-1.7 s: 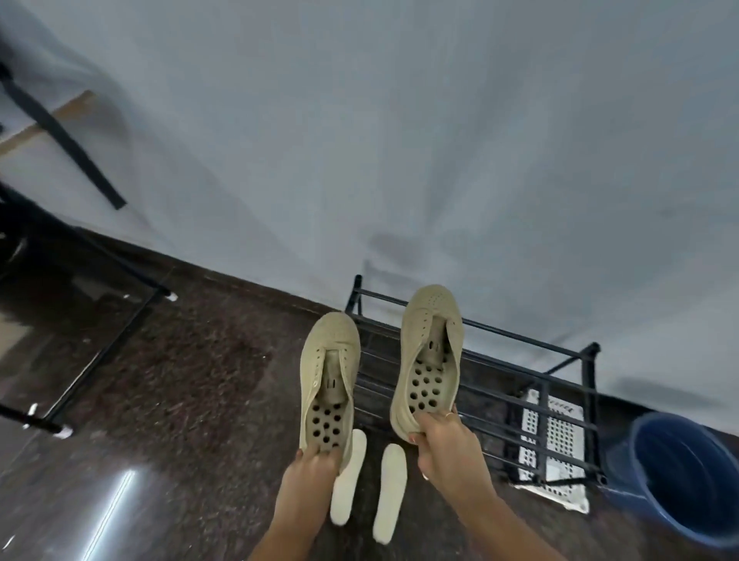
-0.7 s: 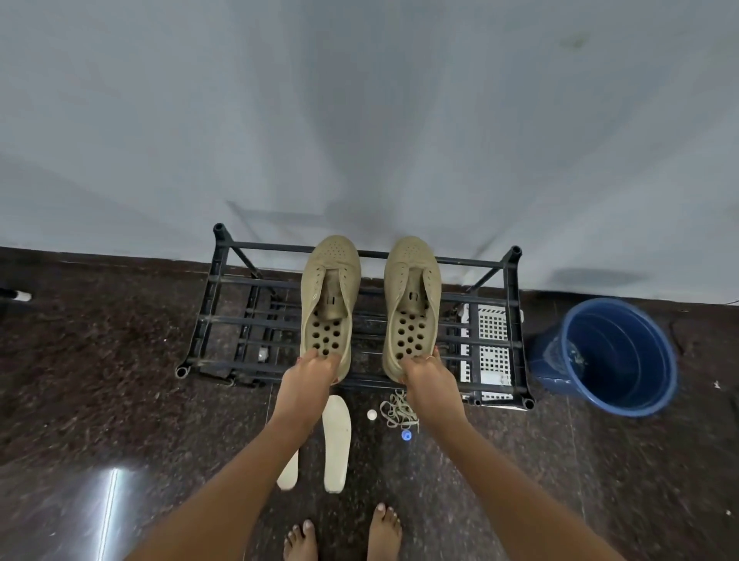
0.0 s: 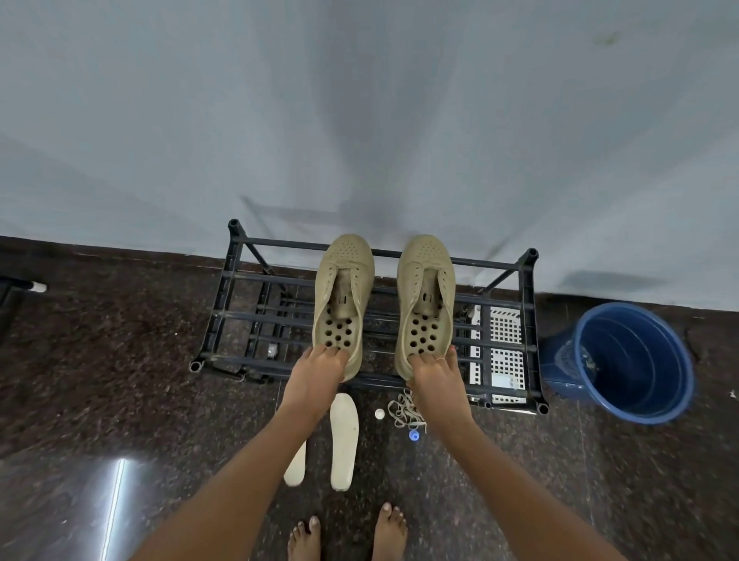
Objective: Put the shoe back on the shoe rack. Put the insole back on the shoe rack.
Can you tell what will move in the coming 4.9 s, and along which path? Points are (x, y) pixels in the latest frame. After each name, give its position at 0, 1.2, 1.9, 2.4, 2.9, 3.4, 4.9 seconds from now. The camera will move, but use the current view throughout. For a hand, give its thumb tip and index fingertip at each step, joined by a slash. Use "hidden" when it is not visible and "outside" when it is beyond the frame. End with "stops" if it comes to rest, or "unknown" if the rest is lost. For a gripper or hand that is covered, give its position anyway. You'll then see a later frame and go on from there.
beige shoe: (343, 303) (338, 327) stops
cream insole: (297, 463) (297, 463) (294, 444) (298, 459) (310, 448) (338, 361) (337, 338)
cream insole: (344, 442) (344, 442) (343, 445) (344, 447) (371, 438) (389, 362) (390, 344)
left hand: (332, 370)/(343, 352) (302, 439)/(303, 426) (302, 431)/(278, 422) (296, 445)/(293, 430) (305, 429)/(299, 413) (333, 346)/(323, 334) (375, 416)/(375, 387)
right hand: (419, 378)/(411, 355) (345, 433)/(350, 422) (343, 433)/(356, 424) (354, 434)/(356, 430) (384, 424)/(387, 419) (403, 347)/(410, 343) (420, 422)/(432, 399)

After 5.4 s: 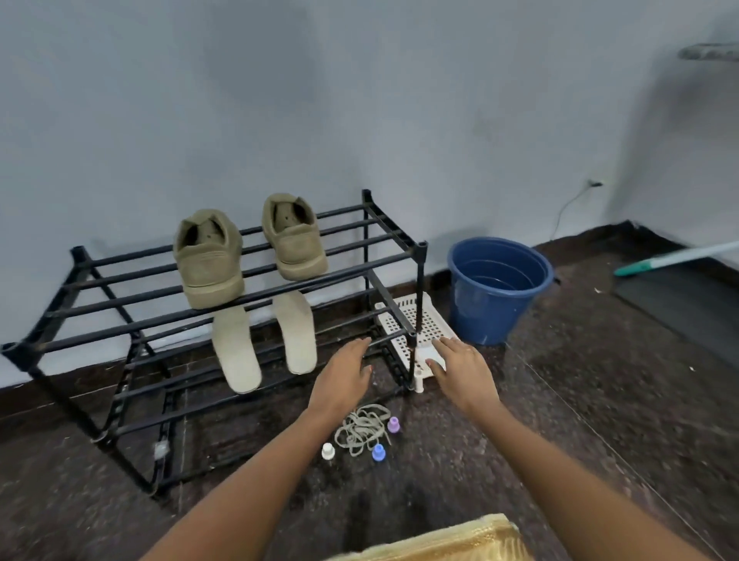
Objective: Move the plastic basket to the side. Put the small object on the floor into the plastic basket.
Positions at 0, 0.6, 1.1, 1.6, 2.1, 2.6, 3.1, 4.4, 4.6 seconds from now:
white plastic basket: (417, 333) (425, 333) (419, 336) (435, 345) (459, 392) (477, 435) (483, 435) (479, 427) (479, 427)
left hand: (369, 361)/(368, 330) (435, 364)/(427, 349) (419, 374)/(415, 375) (428, 372)/(419, 372) (451, 434)/(446, 417) (468, 488)/(454, 462) (472, 485)/(462, 462) (362, 427)/(364, 414) (351, 426)/(356, 414)
right hand: (427, 353)/(431, 331) (473, 358)/(475, 355) (464, 355)/(469, 350) (487, 361)/(493, 357) (518, 415)/(527, 412) (536, 470)/(542, 465) (543, 474)/(550, 468) (378, 407)/(377, 403) (373, 408)/(376, 402)

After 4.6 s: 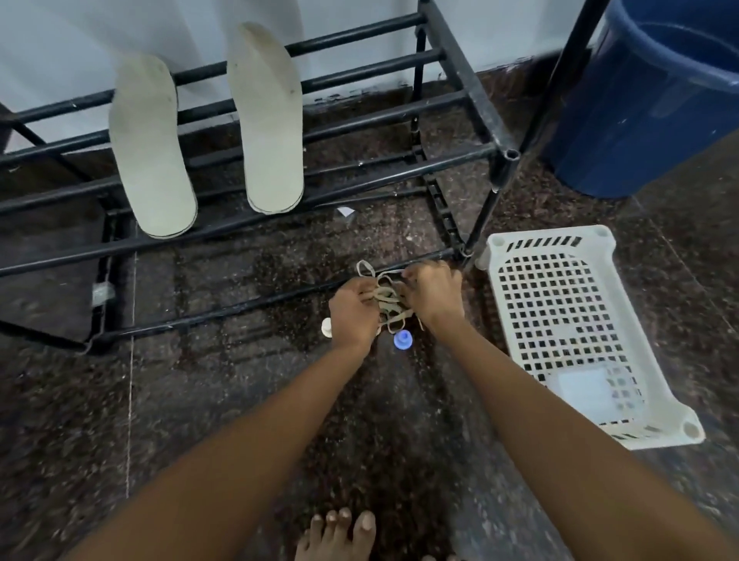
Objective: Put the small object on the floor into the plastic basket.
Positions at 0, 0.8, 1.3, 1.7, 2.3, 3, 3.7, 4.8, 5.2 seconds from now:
small purple plastic cap: hidden (433, 298) (468, 285) (588, 309) (607, 332) stops
small blue plastic cap: (403, 339) (403, 339) (403, 339) (403, 339) (403, 339) (404, 337) (406, 335) (571, 332) (571, 338)
left hand: (363, 300)/(373, 284) (428, 299)/(432, 304) (457, 294)/(473, 293) (569, 308)/(584, 307) (590, 326)/(600, 332) (435, 307)/(450, 301) (395, 343)/(403, 334) (551, 332)/(563, 333) (551, 332)/(564, 324)
right hand: (400, 277)/(406, 269) (436, 304)/(432, 301) (467, 289)/(460, 287) (583, 314)/(578, 305) (605, 334)/(600, 331) (476, 316)/(457, 306) (413, 344)/(405, 335) (585, 342)/(568, 336) (591, 340)/(582, 325)

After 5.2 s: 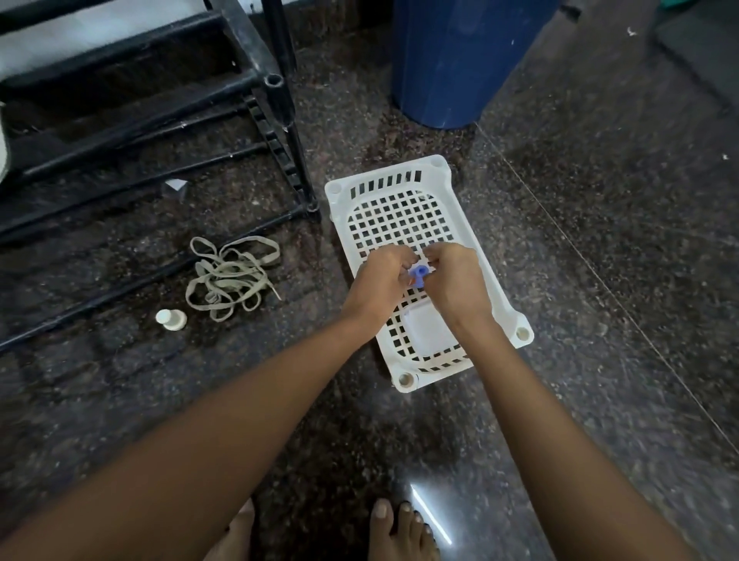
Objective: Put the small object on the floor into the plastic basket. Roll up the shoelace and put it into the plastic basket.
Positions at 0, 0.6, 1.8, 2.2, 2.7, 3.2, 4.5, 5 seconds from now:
small white plastic cap: (171, 318) (171, 318) (177, 302) (278, 270) (383, 271) (388, 282) (367, 291) (367, 291)
beige shoelace: (232, 275) (232, 275) (232, 275) (232, 275) (232, 275) (232, 275) (235, 273) (197, 262)
left hand: (401, 273)/(414, 262) (267, 277)/(273, 259) (163, 312)/(177, 296) (268, 280)/(275, 264) (369, 272)/(377, 268) (374, 276)/(380, 277) (204, 282)/(219, 272) (183, 237)/(198, 260)
right hand: (434, 271)/(427, 259) (308, 278)/(301, 264) (188, 307)/(176, 308) (282, 279)/(275, 268) (393, 274)/(379, 272) (406, 286)/(389, 282) (254, 267)/(254, 263) (199, 261)/(184, 260)

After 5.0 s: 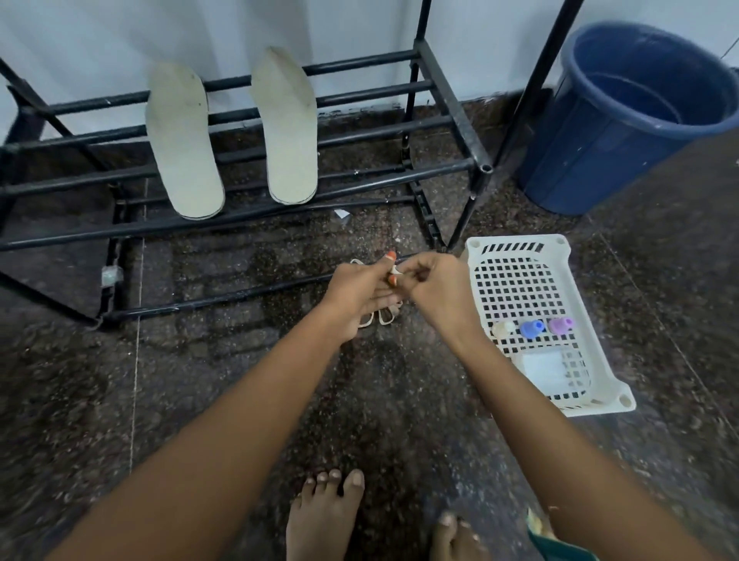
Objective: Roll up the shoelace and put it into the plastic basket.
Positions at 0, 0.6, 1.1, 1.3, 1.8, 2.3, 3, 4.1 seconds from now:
beige shoelace: (393, 275) (367, 268) (365, 280) (368, 274) (372, 269) (375, 278) (402, 238) (403, 231)
left hand: (393, 256)/(398, 274) (347, 242)/(359, 246) (319, 264)/(332, 266) (355, 254)/(365, 261) (337, 253)/(342, 256) (324, 257)/(327, 254) (388, 241)/(399, 239) (379, 230)/(390, 232)
right hand: (397, 275)/(391, 272) (366, 294)/(362, 286) (391, 285)/(389, 276) (373, 275)/(367, 266) (399, 278)/(392, 269) (423, 259)/(417, 252) (424, 241)/(414, 216) (422, 225)/(421, 212)

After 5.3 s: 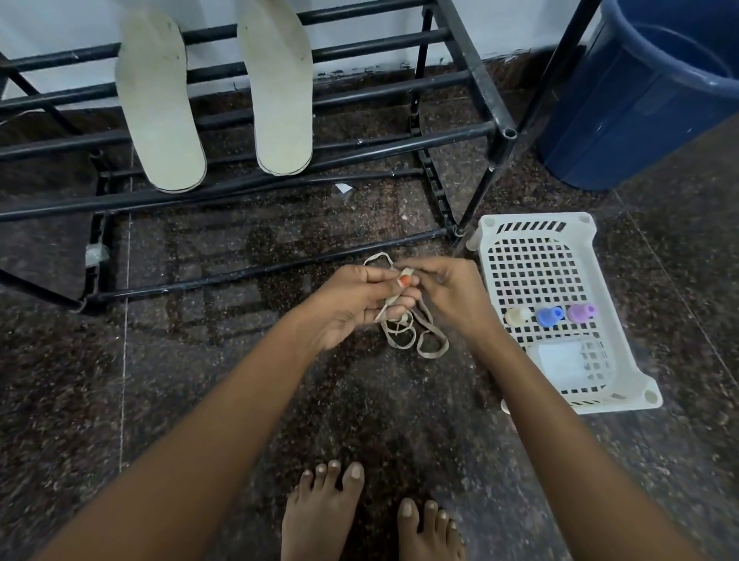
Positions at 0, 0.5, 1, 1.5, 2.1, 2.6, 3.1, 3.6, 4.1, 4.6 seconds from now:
beige shoelace: (408, 291) (390, 282) (389, 290) (396, 295) (370, 276) (385, 299) (393, 297) (385, 277) (379, 276) (385, 300)
left hand: (408, 284)/(418, 282) (395, 254)/(410, 250) (390, 275)/(398, 276) (396, 285)/(419, 290) (369, 254)/(384, 244) (384, 285)/(398, 281) (395, 283)/(415, 287) (387, 261)/(406, 256) (384, 271)/(392, 258) (389, 289)/(406, 289)
right hand: (411, 275)/(391, 261) (401, 291)/(389, 298) (389, 293)/(377, 288) (409, 259)/(399, 255) (377, 301)/(371, 314) (384, 293)/(378, 288) (405, 265)/(400, 260) (392, 293)/(378, 303) (381, 305)/(373, 302) (400, 286)/(390, 282)

